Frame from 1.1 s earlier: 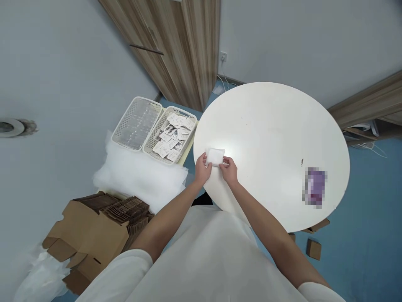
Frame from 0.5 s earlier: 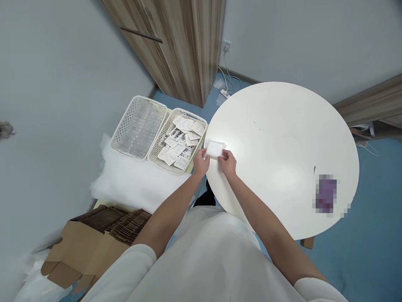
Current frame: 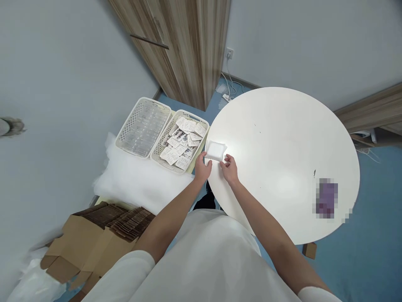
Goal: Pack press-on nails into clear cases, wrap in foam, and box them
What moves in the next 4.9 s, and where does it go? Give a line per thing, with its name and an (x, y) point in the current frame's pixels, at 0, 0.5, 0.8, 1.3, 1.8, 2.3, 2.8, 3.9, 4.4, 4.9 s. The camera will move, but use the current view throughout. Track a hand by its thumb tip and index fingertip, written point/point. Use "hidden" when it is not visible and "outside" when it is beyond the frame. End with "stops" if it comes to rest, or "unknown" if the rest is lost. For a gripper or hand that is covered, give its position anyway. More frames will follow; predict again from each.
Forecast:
flat brown cardboard box blank: (88, 250) (88, 250) (88, 250) (88, 250) (88, 250) (100, 255) (90, 261) (87, 271) (120, 242) (229, 200)
left hand: (210, 161)/(207, 153) (216, 193)/(216, 187) (211, 215)/(211, 209) (199, 251)/(192, 237) (134, 279)/(129, 266) (129, 282)/(125, 269) (108, 291)/(122, 280) outside/(121, 288) (108, 286)/(81, 286) (194, 226)/(194, 217)
right hand: (223, 162)/(227, 155) (237, 198)/(236, 186) (237, 211)/(233, 202) (207, 228)/(202, 220) (139, 247)/(132, 238) (131, 237)/(131, 235) (109, 249)/(115, 240) (111, 266)/(113, 248) (136, 249)/(140, 231) (274, 223)/(262, 209)

